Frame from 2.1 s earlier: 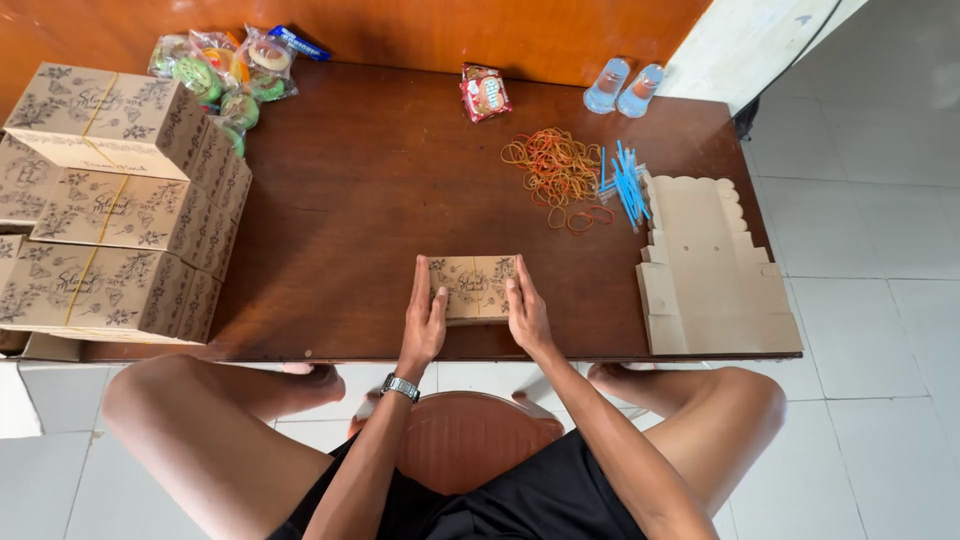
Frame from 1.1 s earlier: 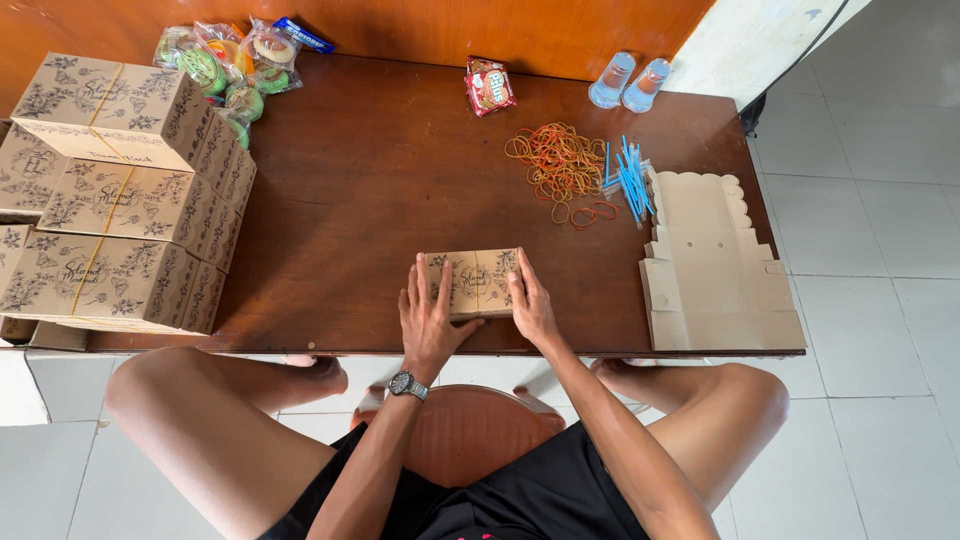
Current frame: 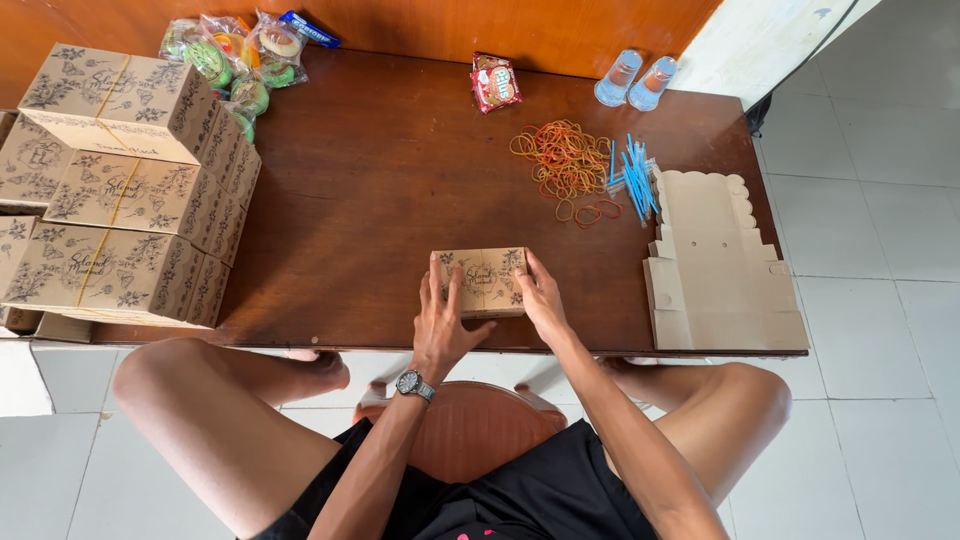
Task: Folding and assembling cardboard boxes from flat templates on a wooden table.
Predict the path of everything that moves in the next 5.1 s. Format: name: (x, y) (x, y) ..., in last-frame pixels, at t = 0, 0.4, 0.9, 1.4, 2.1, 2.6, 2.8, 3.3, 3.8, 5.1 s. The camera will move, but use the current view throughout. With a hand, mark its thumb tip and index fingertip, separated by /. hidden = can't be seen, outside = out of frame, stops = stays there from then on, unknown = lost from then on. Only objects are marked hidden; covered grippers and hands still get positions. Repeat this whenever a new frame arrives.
left hand: (493, 328)/(458, 267) (464, 290)/(443, 254) (469, 284)/(472, 253) (483, 271)/(473, 246) (466, 269)/(468, 239) (454, 269)/(447, 230) (448, 270)/(430, 228) (446, 265)/(429, 229) (428, 270)/(431, 247) (442, 276)/(416, 253)
right hand: (519, 268)/(526, 248) (516, 271)/(525, 244) (512, 275)/(522, 245) (512, 277)/(522, 245) (496, 278)/(504, 249) (504, 276)/(507, 248) (509, 276)/(512, 245) (511, 276)/(515, 245) (517, 276)/(528, 250) (488, 310)/(543, 233)

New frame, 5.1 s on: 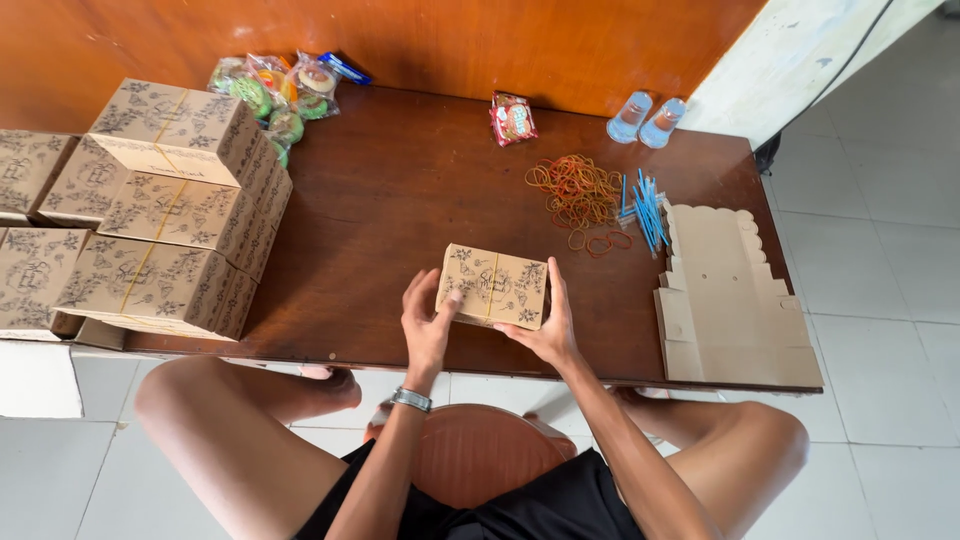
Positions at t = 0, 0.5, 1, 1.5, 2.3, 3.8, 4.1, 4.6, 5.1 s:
printed cardboard box with yellow rubber band: (494, 287) (465, 292) (379, 243) (115, 177) (139, 185) stops
left hand: (459, 293)/(434, 271) (452, 288)/(429, 312) (365, 245)/(335, 258) (86, 174)/(106, 203) (121, 183)/(122, 220) (118, 181)/(117, 209) (144, 186)/(131, 213) (161, 200)/(127, 220) (394, 283)/(372, 251)
right hand: (501, 329)/(556, 257) (472, 331)/(530, 265) (474, 354)/(509, 281) (473, 352)/(491, 298) (476, 348)/(487, 304) (478, 346)/(487, 308) stops

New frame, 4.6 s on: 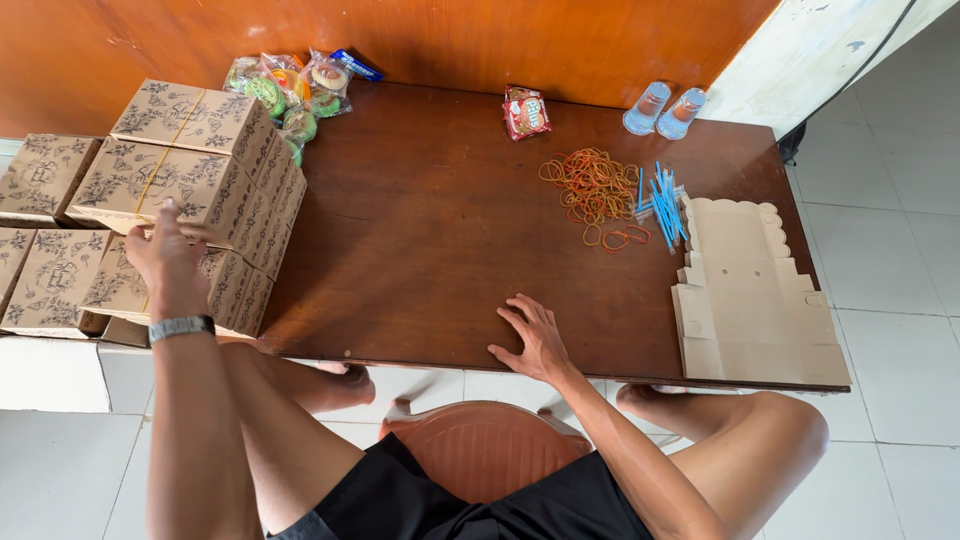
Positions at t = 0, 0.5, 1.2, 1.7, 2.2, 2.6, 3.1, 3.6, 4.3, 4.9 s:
scalloped cardboard box template: (750, 293) (750, 293) (750, 293) (753, 298) (756, 298) (764, 296) (721, 289) (531, 283) (501, 273) (503, 279)
left hand: (177, 205)/(145, 225) (405, 285)/(383, 252) (421, 352)/(418, 311) (421, 354)/(417, 313) (417, 354)/(415, 314) (417, 354)/(416, 310) (417, 351)/(417, 312) (488, 336)/(489, 296) (456, 357)/(481, 343) (457, 374)/(472, 328)
right hand: (491, 347)/(499, 312) (493, 349)/(500, 314) (657, 322)/(688, 286) (680, 326)/(715, 312) (698, 320)/(707, 314) (737, 317)/(717, 328) (675, 291)/(671, 294) (494, 294)/(479, 296) (551, 381)/(543, 331) (565, 379)/(553, 335)

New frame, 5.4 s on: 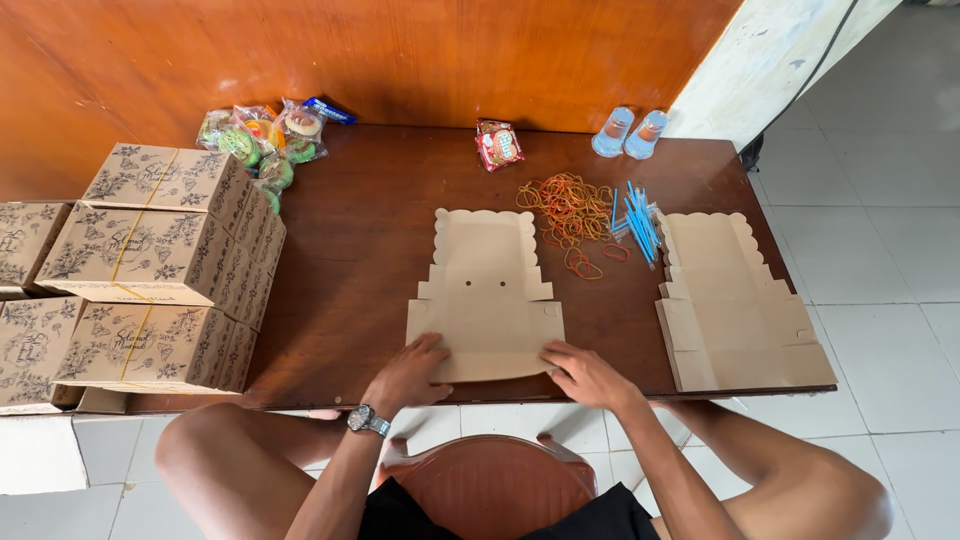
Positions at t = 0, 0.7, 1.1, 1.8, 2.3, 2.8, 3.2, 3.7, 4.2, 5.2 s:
left hand: (445, 392)/(445, 356) (436, 337)/(433, 304) (457, 358)/(472, 344) (457, 371)/(478, 343) (458, 374)/(481, 349) (459, 374)/(479, 351) (459, 372)/(475, 352) (455, 370)/(471, 352) (430, 369)/(440, 357) (459, 372)/(458, 335)
right hand: (551, 371)/(538, 355) (549, 342)/(564, 307) (540, 354)/(523, 339) (526, 350)/(517, 334) (525, 353)/(518, 331) (488, 379)/(486, 351) (517, 367)/(514, 345) (544, 357)/(540, 342) (558, 353)/(552, 341) (538, 368)/(545, 354)

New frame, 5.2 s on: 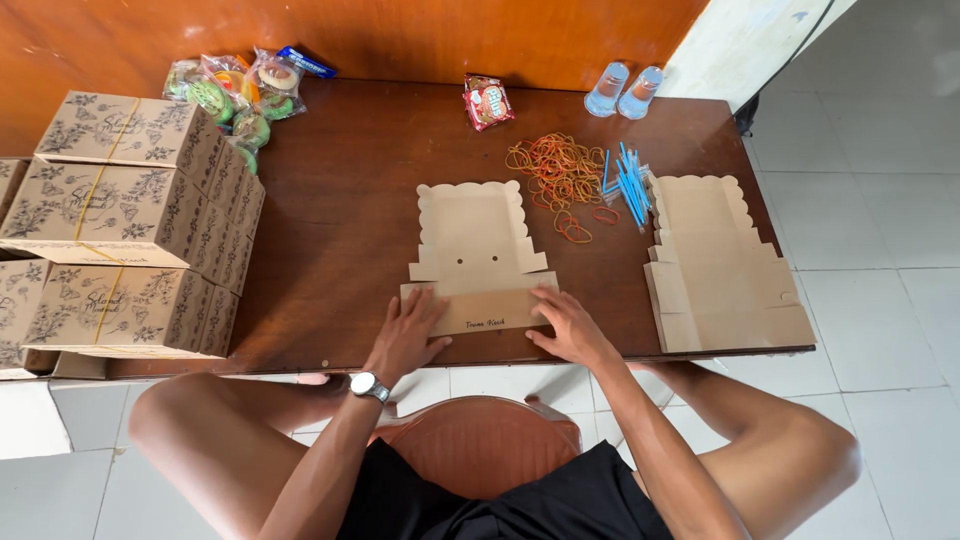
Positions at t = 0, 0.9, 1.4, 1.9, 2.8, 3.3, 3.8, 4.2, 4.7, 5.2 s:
left hand: (449, 339)/(448, 302) (428, 332)/(425, 306) (409, 300)/(400, 293) (426, 310)/(449, 282) (443, 316)/(454, 288) (437, 273)/(435, 257) (440, 271)/(445, 254) (522, 266)/(522, 260) (534, 254)/(524, 260) (515, 264)/(518, 242)
right hand: (528, 334)/(536, 320) (545, 316)/(542, 302) (552, 297)/(569, 266) (549, 298)/(561, 288) (509, 315)/(507, 288) stops

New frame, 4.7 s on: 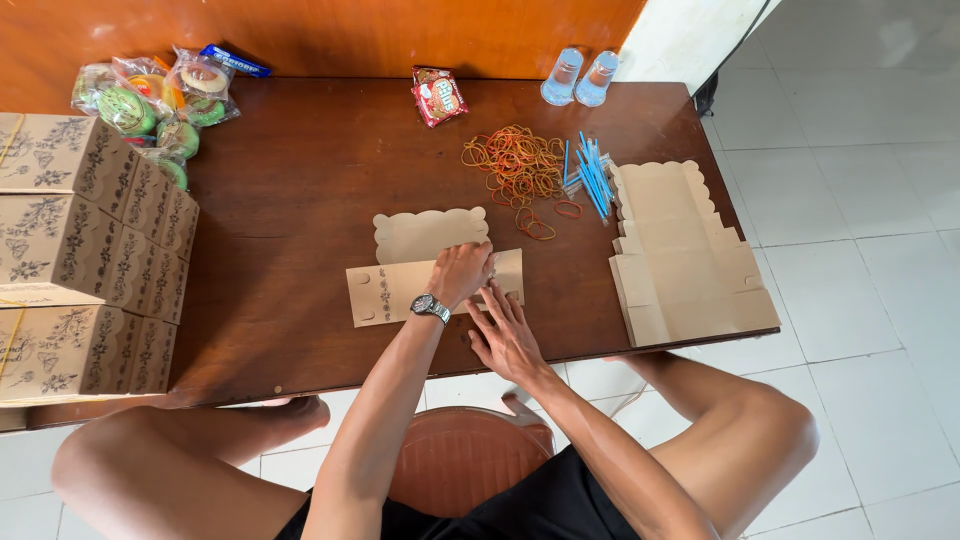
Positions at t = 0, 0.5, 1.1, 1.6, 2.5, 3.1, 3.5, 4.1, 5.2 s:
left hand: (493, 256)/(484, 263) (474, 268)/(477, 244) (457, 299)/(461, 270) (450, 310)/(445, 271) (388, 327)/(386, 292) (383, 327)/(383, 292) (382, 328)/(383, 295) (381, 331)/(382, 295) (368, 330)/(378, 271)
right hand: (471, 330)/(465, 302) (471, 330)/(464, 302) (470, 330)/(464, 300) (470, 330)/(464, 302) (470, 331)/(463, 303) (395, 353)/(389, 327) (421, 351)/(419, 327) (468, 328)/(473, 310) (432, 246)/(424, 210)

